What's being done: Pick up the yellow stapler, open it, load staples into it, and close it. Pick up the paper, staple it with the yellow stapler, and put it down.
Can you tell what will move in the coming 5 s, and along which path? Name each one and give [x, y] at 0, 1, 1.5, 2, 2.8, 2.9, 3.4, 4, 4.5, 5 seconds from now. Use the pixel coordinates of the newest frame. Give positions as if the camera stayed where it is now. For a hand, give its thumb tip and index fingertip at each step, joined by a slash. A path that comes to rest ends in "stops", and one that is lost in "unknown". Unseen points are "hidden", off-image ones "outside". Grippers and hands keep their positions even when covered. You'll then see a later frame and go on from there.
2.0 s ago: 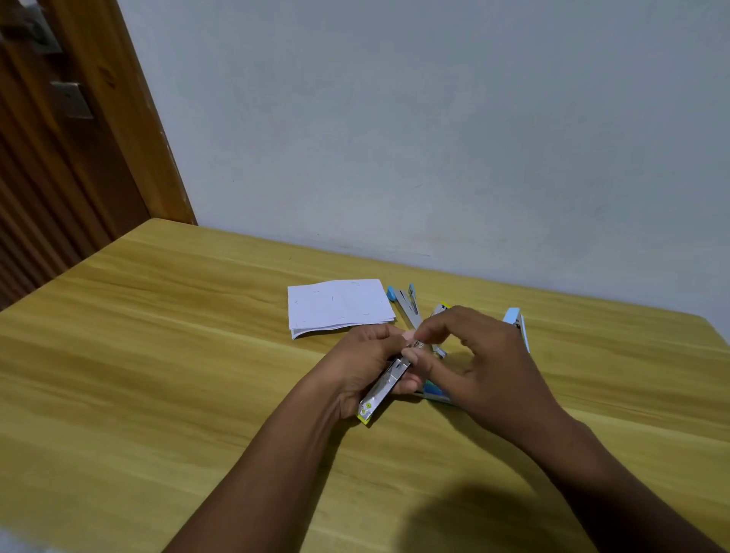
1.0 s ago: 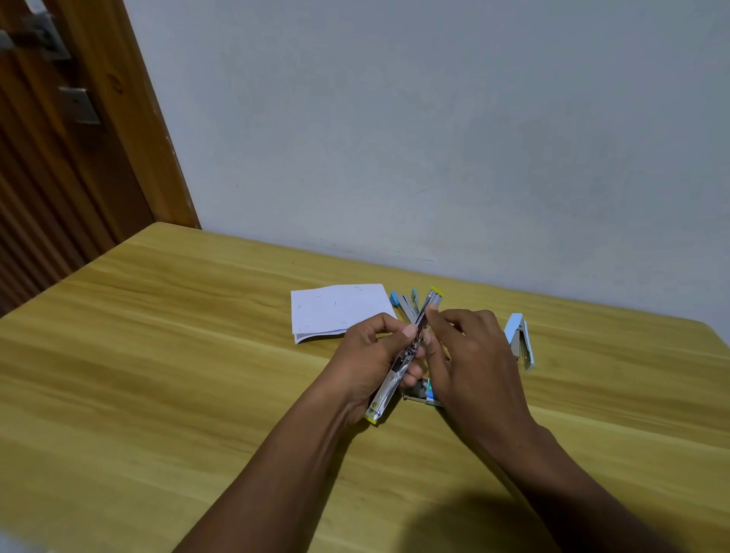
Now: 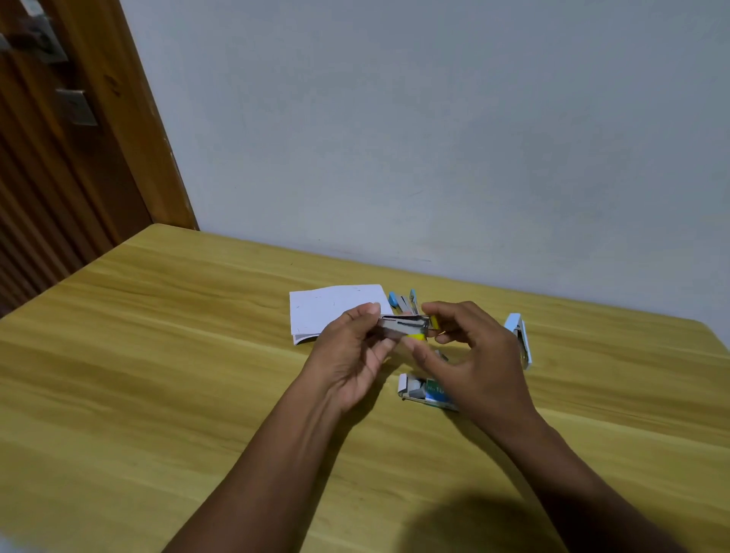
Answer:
yellow and metal stapler: [407, 327] [475, 341] [458, 330] [472, 300] [466, 317] [471, 311] [418, 374] [411, 361] [419, 358] [422, 356]
folded white paper: [334, 309] [356, 312] [349, 309] [401, 333] [391, 315] [396, 298] [376, 295] [381, 297] stops
left hand: [384, 307]/[386, 308] [337, 331]/[308, 316] [309, 317]/[300, 281] [364, 298]/[330, 257] [396, 312]/[369, 277] [395, 301]/[375, 284] [383, 303]/[381, 288] [387, 313]/[381, 295] [391, 308]/[382, 292] [396, 315]/[393, 305]
right hand: [404, 340]/[420, 304] [471, 284]/[456, 305] [423, 304]/[429, 310] [436, 312]/[441, 297] [438, 305]/[442, 314] [444, 296]/[446, 307] [412, 332]/[412, 348] [404, 322]/[402, 345] [409, 322]/[404, 331] [413, 321]/[410, 328]

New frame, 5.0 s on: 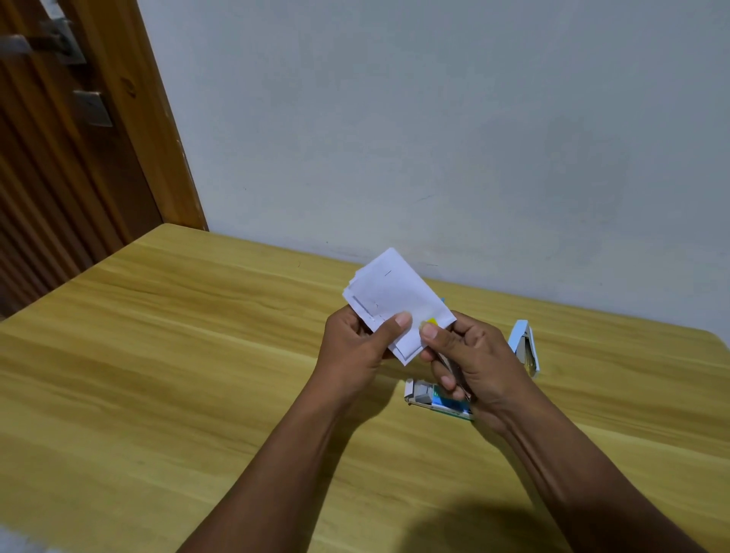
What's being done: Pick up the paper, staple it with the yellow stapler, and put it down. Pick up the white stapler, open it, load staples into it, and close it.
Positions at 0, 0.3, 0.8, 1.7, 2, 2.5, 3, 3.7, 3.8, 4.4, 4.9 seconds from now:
yellow and metal stapler: [447, 361] [467, 352] [469, 323] [471, 338] stops
folded white paper: [397, 302] [353, 291] [355, 324] [355, 320] [357, 326] [352, 321] stops
pale blue-white stapler: [525, 345] [525, 345] [514, 349] [502, 353] [472, 364] [448, 348] [402, 333] [442, 345] [444, 347] [436, 346] [437, 324]
left hand: [404, 319]/[402, 309] [367, 300]/[362, 293] [368, 323]/[326, 300] [352, 326]/[309, 288] [358, 319]/[315, 282] [422, 336]/[421, 333] [394, 298]/[390, 320] [429, 364]/[439, 333] [440, 365]/[452, 322] [435, 356]/[449, 329] [416, 347]/[424, 337]
right hand: [422, 325]/[419, 332] [445, 318]/[449, 334] [461, 326]/[474, 319] [490, 350]/[503, 329] [465, 349]/[453, 340] [445, 303]/[442, 327] [449, 312]/[447, 314] [487, 311]/[472, 305] [479, 313]/[462, 307] [469, 316]/[454, 306] [467, 316]/[456, 310]

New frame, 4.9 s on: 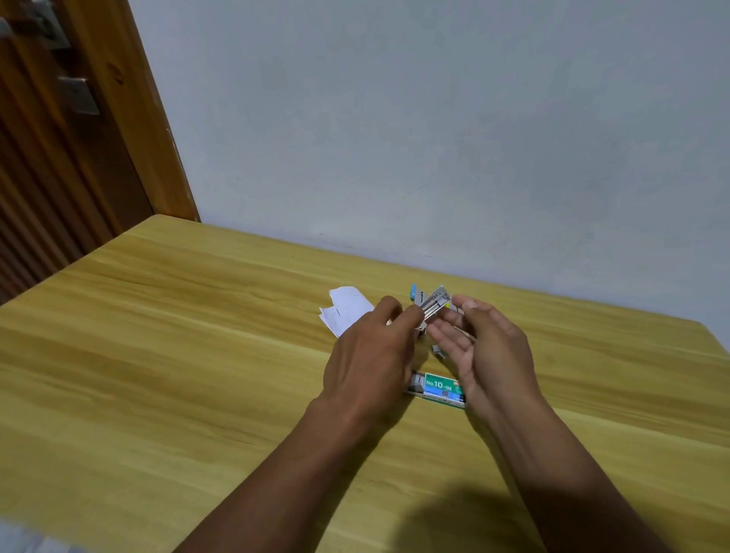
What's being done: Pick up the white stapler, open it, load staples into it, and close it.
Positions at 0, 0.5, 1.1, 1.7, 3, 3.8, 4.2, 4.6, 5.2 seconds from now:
pale blue-white stapler: [429, 310] [424, 301] [431, 299] [396, 302] [391, 299] [435, 334] [434, 348] [433, 360] [434, 367]
silver strip of staples: hidden hidden hidden hidden hidden [466, 313] [456, 332] [448, 353] hidden
left hand: [410, 337]/[418, 327] [397, 363]/[416, 326] [393, 346]/[419, 309] [403, 313]/[394, 298] [394, 310]/[386, 308] [428, 349]/[419, 346] [436, 358]/[427, 356] [441, 366]/[431, 362] [447, 371]/[438, 367]
right hand: [461, 306]/[450, 300] [458, 278]/[443, 292] [444, 289]/[445, 287] [469, 298]/[460, 334] [403, 390]/[403, 389] [473, 313]/[472, 308] [463, 335]/[467, 322] [467, 358]/[452, 357] [466, 367]/[449, 364]

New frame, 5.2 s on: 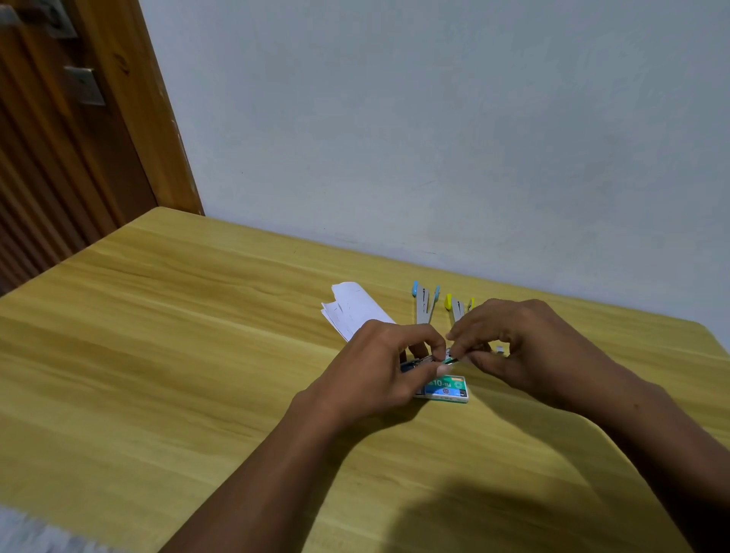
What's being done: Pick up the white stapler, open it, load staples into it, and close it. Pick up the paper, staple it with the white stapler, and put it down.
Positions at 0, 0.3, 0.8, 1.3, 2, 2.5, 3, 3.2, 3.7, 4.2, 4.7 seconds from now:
folded white paper: [354, 308] [354, 308] [354, 308] [354, 308] [354, 308] [354, 308] [370, 314] [370, 295] [406, 333] [403, 342] [401, 364]
pale blue-white stapler: [436, 360] [441, 353] [442, 334] [443, 293] [426, 322] [442, 304] [494, 329] [477, 338] [475, 314] [477, 357] [483, 377]
left hand: [449, 365]/[440, 360] [451, 364]/[453, 348] [425, 343]/[425, 313] [404, 303]/[405, 280] [442, 334]/[435, 299] [411, 294]/[381, 269] [358, 309]/[340, 304] [355, 294]/[339, 272] [408, 314]/[391, 275] [404, 342]/[409, 328] [408, 368]/[406, 361]
right hand: [467, 362]/[450, 358] [472, 334]/[470, 317] [495, 311]/[488, 310] [509, 297]/[503, 293] [445, 303]/[454, 296] [473, 290]/[473, 288] [505, 275]/[463, 297] [455, 285]/[439, 320] [433, 312]/[439, 308] [454, 328]/[456, 357] [443, 353]/[446, 381]

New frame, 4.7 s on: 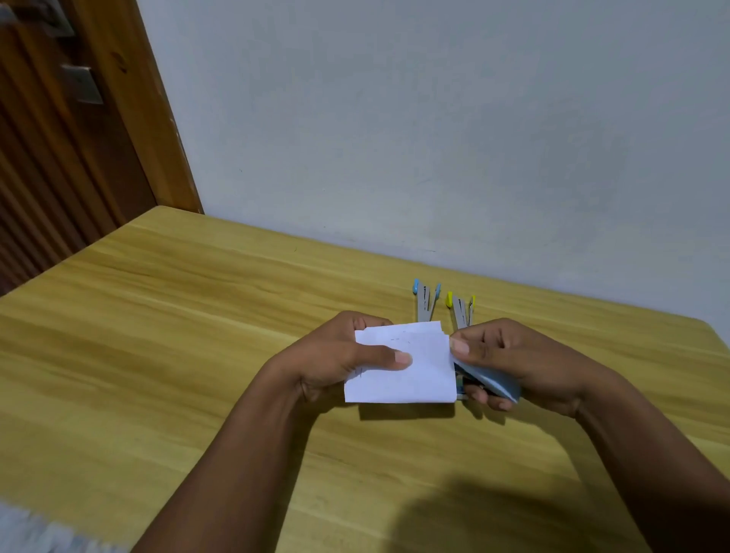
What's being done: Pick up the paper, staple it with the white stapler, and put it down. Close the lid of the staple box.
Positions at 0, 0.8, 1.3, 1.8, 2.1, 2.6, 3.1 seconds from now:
folded white paper: [401, 364] [396, 370] [398, 377] [366, 319] [360, 310] stops
pale blue-white stapler: [486, 377] [474, 398] [457, 393] [519, 327] [533, 341] stops
green and blue staple box: [460, 389] [460, 389] [460, 389] [460, 389] [460, 389] [440, 374] [444, 371]
left hand: [409, 367]/[406, 359] [405, 369]/[404, 365] [409, 374]/[400, 366] [350, 310]/[338, 307] [368, 323]/[360, 290] [414, 382]/[407, 362] [429, 385]/[421, 367]
right hand: [444, 352]/[447, 380] [444, 365]/[445, 395] [422, 364]/[445, 392] [502, 327]/[529, 337] [495, 316]/[514, 306] [442, 384]/[446, 374] [441, 380]/[447, 368]

